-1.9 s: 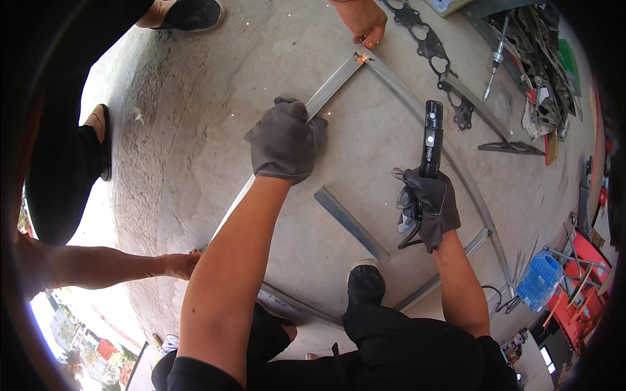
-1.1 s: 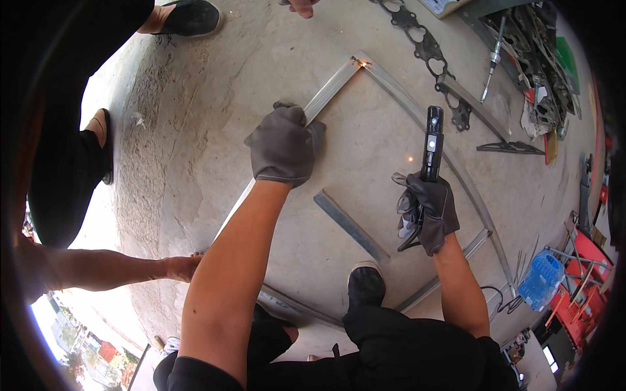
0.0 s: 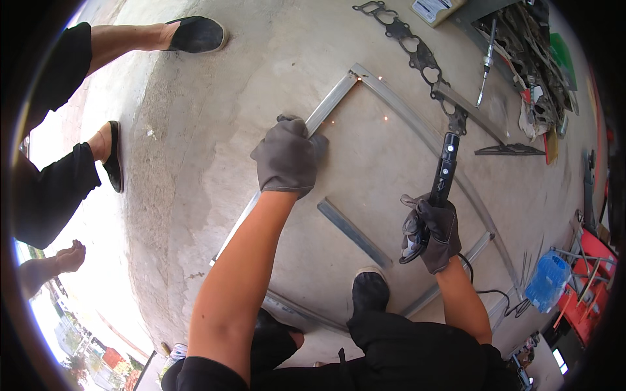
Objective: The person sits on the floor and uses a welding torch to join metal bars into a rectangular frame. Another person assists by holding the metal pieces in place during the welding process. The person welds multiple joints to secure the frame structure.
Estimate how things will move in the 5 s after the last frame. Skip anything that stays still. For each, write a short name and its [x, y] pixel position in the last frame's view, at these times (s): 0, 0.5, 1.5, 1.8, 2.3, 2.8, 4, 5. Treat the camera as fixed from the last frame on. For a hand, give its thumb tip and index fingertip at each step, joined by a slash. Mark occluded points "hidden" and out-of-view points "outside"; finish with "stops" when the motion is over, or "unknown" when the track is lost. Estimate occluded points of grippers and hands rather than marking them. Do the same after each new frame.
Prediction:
black welding electrode holder with rod: [445, 176] [368, 238] [362, 286] [334, 292] [338, 291] [340, 291] [341, 289] [311, 275]
left hand: [319, 139]/[304, 139] [275, 345]/[261, 338] [241, 248]/[230, 248] [239, 249]/[227, 251] [243, 252]/[229, 257] [239, 248]/[228, 250] [243, 246]/[225, 237] [249, 247]/[229, 244]
right hand: [418, 203]/[411, 203] [363, 276]/[365, 267] [353, 331]/[367, 319] [331, 334]/[345, 317] [337, 330]/[342, 319] [339, 331]/[343, 317] [341, 330]/[342, 321] [309, 314]/[318, 299]

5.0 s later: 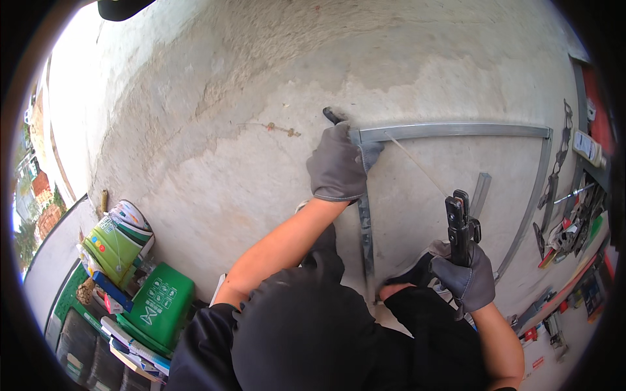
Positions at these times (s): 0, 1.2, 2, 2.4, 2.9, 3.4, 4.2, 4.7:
black welding electrode holder with rod: [460, 228] [450, 223] [431, 228] [425, 229] [425, 224] [438, 230] [439, 231] [426, 229]
left hand: [379, 150]/[344, 126] [387, 150]/[367, 137] [382, 155]/[365, 132] [388, 153]/[366, 132] [388, 155]/[367, 134] [372, 150]/[365, 136] [383, 151]/[378, 139] [389, 150]/[369, 134]
right hand: [435, 263]/[438, 252] [417, 252]/[419, 247] [407, 256]/[410, 253] [402, 259]/[405, 252] [402, 252]/[404, 249] [409, 260]/[410, 250] [409, 256]/[410, 251] [402, 254]/[404, 251]

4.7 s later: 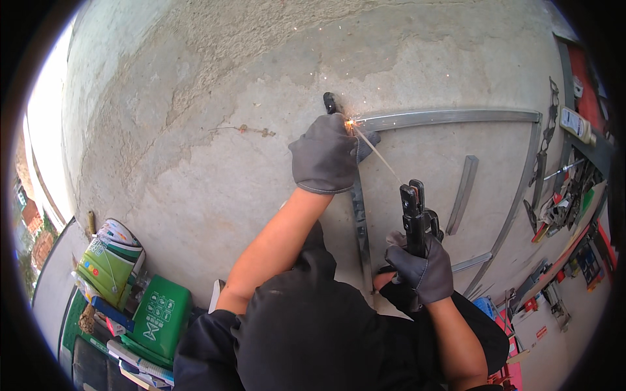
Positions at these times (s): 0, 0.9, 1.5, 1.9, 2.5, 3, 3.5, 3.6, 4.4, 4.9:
black welding electrode holder with rod: [415, 218] [440, 219] [422, 234] [407, 227] [405, 224] [418, 225] [407, 223] [407, 223] [409, 222] [420, 230]
left hand: [369, 140]/[347, 125] [371, 143]/[346, 127] [354, 184]/[331, 182] [358, 175]/[344, 181] [364, 175]/[346, 181] [366, 181]/[345, 181] [369, 176]/[346, 183] [369, 176]/[346, 182] [347, 183]/[347, 181] [362, 181]/[344, 180]
right hand: [392, 246]/[394, 242] [407, 251]/[407, 242] [400, 259]/[402, 248] [389, 255]/[392, 246] [386, 254]/[389, 245] [393, 250]/[395, 240] [387, 250]/[388, 244] [386, 249]/[389, 247] [388, 253]/[392, 243] [392, 253]/[396, 242]

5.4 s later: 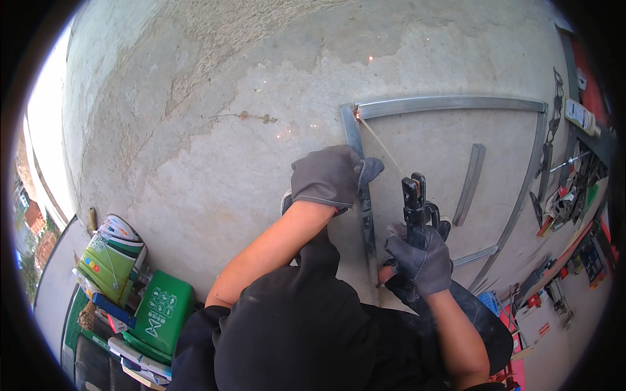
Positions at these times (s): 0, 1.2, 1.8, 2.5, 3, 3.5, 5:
black welding electrode holder with rod: [416, 210] [415, 206] [419, 206] [418, 206] [416, 205] [414, 200] [414, 197]
left hand: [350, 170]/[350, 164] [349, 177]/[350, 168] [368, 168]/[354, 168] [361, 171]/[353, 167] [380, 176]/[349, 176] stops
right hand: [392, 242]/[396, 229] [391, 234]/[397, 227] [393, 234]/[397, 225] [393, 236]/[395, 227] [390, 233]/[395, 228] [390, 230]/[395, 223] [389, 228]/[394, 222]

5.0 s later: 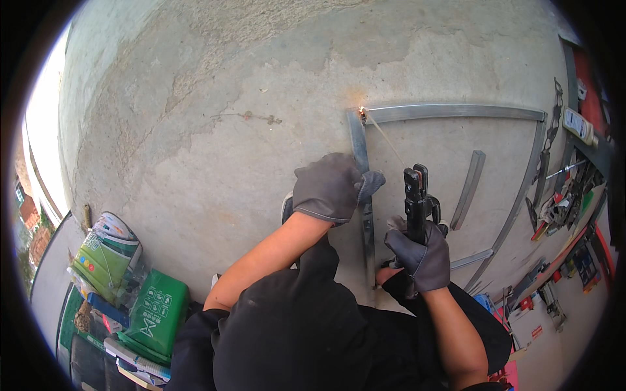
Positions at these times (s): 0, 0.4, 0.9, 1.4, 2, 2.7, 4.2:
left hand: [379, 180]/[350, 176] [359, 180]/[349, 180] [381, 180]/[349, 176] [380, 179]/[350, 177] [354, 181]/[351, 176] [379, 178]/[350, 176] [371, 180]/[349, 176]

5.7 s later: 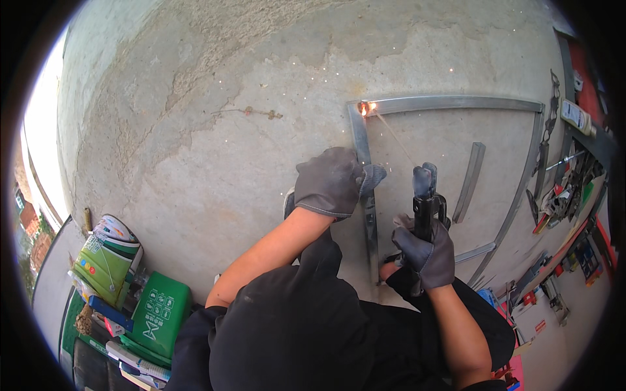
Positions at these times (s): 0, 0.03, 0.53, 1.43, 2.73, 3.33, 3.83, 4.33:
left hand: [381, 174]/[351, 171] [381, 174]/[351, 172] [379, 174]/[350, 173] [381, 188]/[352, 182] stops

